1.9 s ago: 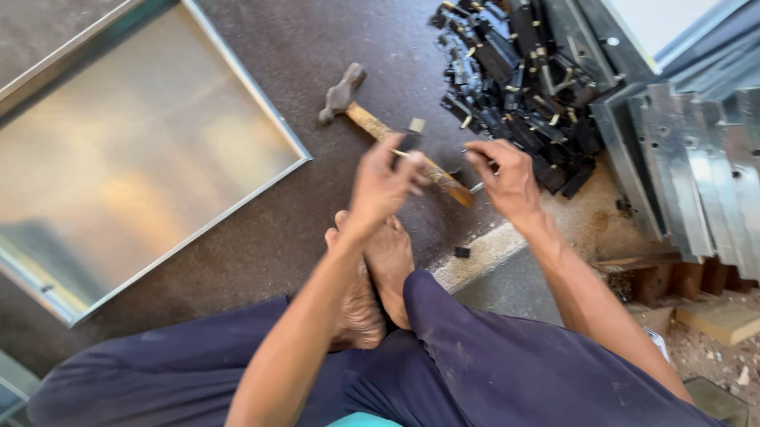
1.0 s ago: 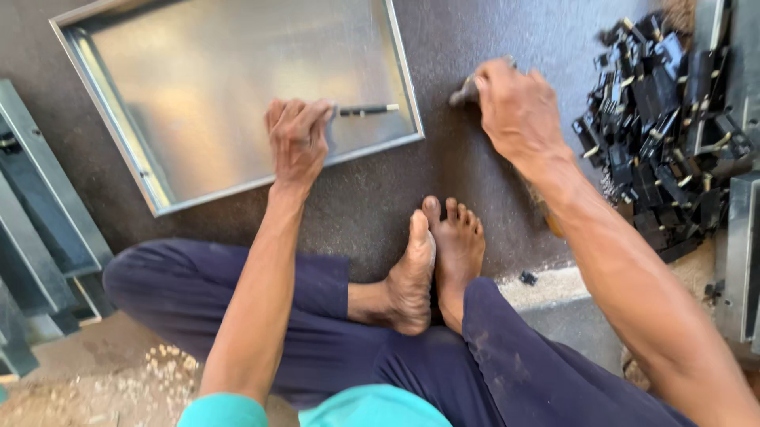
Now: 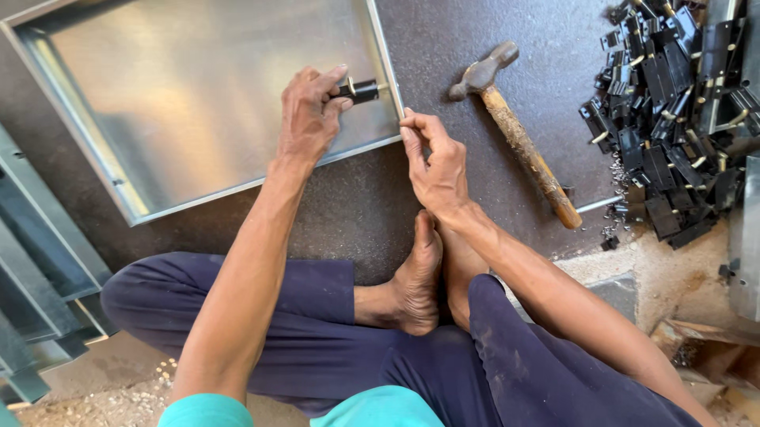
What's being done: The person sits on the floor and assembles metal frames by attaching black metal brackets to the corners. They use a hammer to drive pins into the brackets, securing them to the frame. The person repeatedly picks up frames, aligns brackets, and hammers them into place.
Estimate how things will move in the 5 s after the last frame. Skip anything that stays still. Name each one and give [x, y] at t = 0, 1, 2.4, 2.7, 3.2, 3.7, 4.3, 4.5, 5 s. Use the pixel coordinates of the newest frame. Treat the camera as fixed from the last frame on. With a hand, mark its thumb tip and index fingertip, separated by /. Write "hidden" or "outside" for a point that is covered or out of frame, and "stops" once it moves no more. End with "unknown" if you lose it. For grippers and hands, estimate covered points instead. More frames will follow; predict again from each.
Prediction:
shallow rectangular metal frame: [208, 89] [223, 84] stops
wooden-handled hammer: [518, 136] [518, 136] [434, 108] [435, 94] [726, 132] [620, 148] [703, 103] [451, 95] [566, 101]
black metal latch bracket: [359, 91] [372, 88] [384, 84] [375, 78] [368, 78] stops
slim steel punch rod: [597, 204] [597, 204] [597, 204] [597, 204] [597, 204] [405, 18] [396, 44] [393, 47] hidden
left hand: [347, 103]/[346, 73] [365, 101]/[361, 83] [388, 80]/[379, 85] [378, 83]/[371, 81] [556, 181]/[567, 178] [436, 52]/[452, 31] [397, 54]/[398, 44] [389, 57]/[395, 42] [429, 103]/[451, 79]
right hand: [407, 129]/[410, 118] [392, 99]/[409, 105] [464, 157]/[475, 171] [472, 148]/[481, 166] [678, 203]/[636, 218] [597, 219]/[577, 233] [545, 171]/[534, 184] [486, 162]/[502, 179] [565, 167]/[559, 192]

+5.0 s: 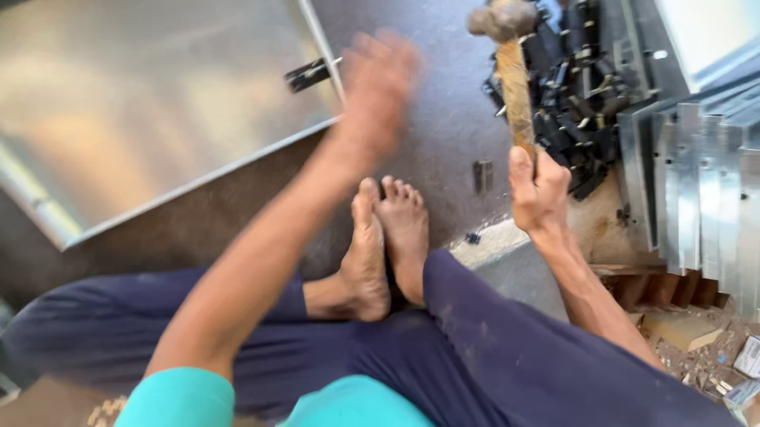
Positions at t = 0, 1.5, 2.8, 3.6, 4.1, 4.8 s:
shallow rectangular metal frame: [142, 95] [142, 95] [142, 95] [142, 95] [111, 109] [205, 106]
wooden-handled hammer: [514, 93] [429, 99] [483, 156] [483, 156] [483, 156] [466, 132]
thick dark metal punch: [482, 177] [368, 50] [497, 240] stops
left hand: [394, 104]/[413, 81] [357, 63]/[360, 48] [325, 123]/[312, 98] [348, 111]/[338, 90] [323, 85]/[299, 81] [349, 134]/[334, 128]
right hand: [520, 151]/[518, 176] [446, 152]/[456, 173] [557, 162]/[561, 166] [469, 170]/[470, 164] [361, 100]/[372, 61] [485, 192]/[491, 181]

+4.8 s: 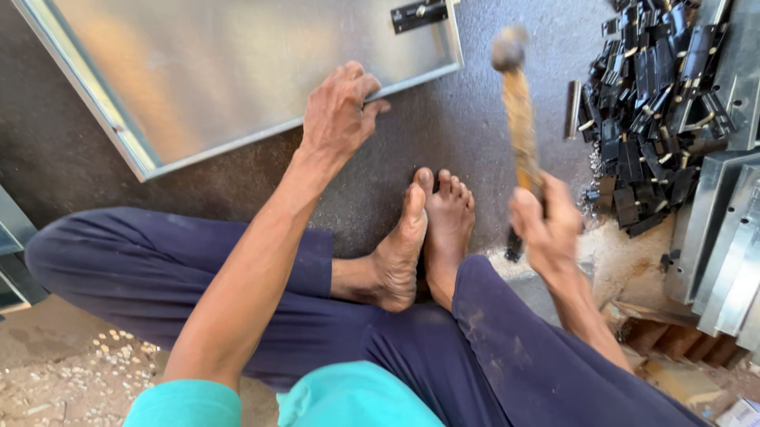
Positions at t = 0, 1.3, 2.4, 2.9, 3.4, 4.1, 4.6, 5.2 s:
shallow rectangular metal frame: [243, 47] [234, 41] [234, 41] [220, 11] outside [280, 22] [222, 42] [222, 42]
wooden-handled hammer: [520, 128] [478, 110] [463, 142] [514, 132] [537, 137] [605, 153] stops
black metal latch bracket: hidden hidden hidden hidden hidden hidden [385, 82] [306, 103]
left hand: [388, 107]/[374, 98] [388, 29]/[375, 42] [385, 2]/outside [381, 96]/[363, 72] outside [383, 141]/[353, 127] [397, 97]/[388, 83] [295, 108]/[294, 87]
right hand: [523, 193]/[527, 182] [490, 173]/[484, 193] [482, 185]/[475, 189] [512, 176]/[525, 160] [462, 66]/[525, 8] [649, 102]/[681, 76] [541, 143]/[547, 134] [595, 150]/[598, 150]

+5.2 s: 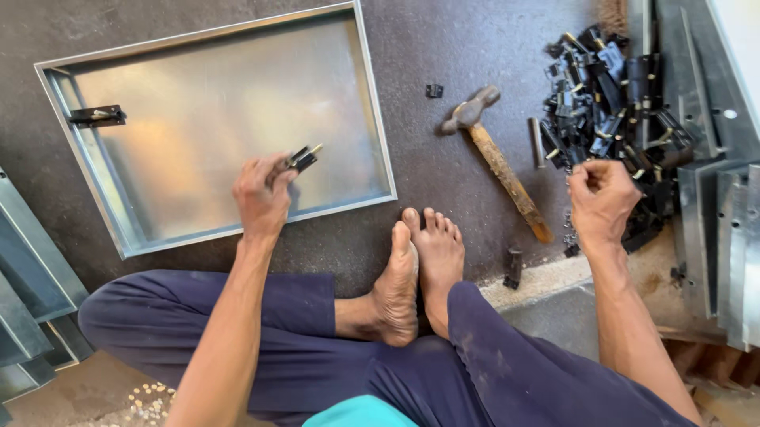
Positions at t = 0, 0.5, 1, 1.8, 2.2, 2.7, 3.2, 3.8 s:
wooden-handled hammer: [499, 166] [499, 166] [499, 166] [491, 153] [464, 171] [408, 99] [396, 70] [556, 110]
black metal latch bracket: [300, 160] [348, 61] [353, 58] [370, 54] [371, 60] [371, 58] [371, 53] [344, 40]
left hand: [291, 166]/[287, 148] [336, 65]/[338, 53] [342, 70]/[333, 49] [358, 63]/[351, 48] [359, 60]/[343, 66] [363, 64]/[348, 62] [359, 58]/[348, 59] [445, 110]/[473, 93]
right hand: [575, 165]/[579, 164] [398, 43]/[394, 35] [363, 62]/[379, 65] [515, 192]/[534, 191] [468, 211]/[493, 201] [445, 154]/[452, 167] [441, 128]/[450, 149] [544, 174]/[529, 191]

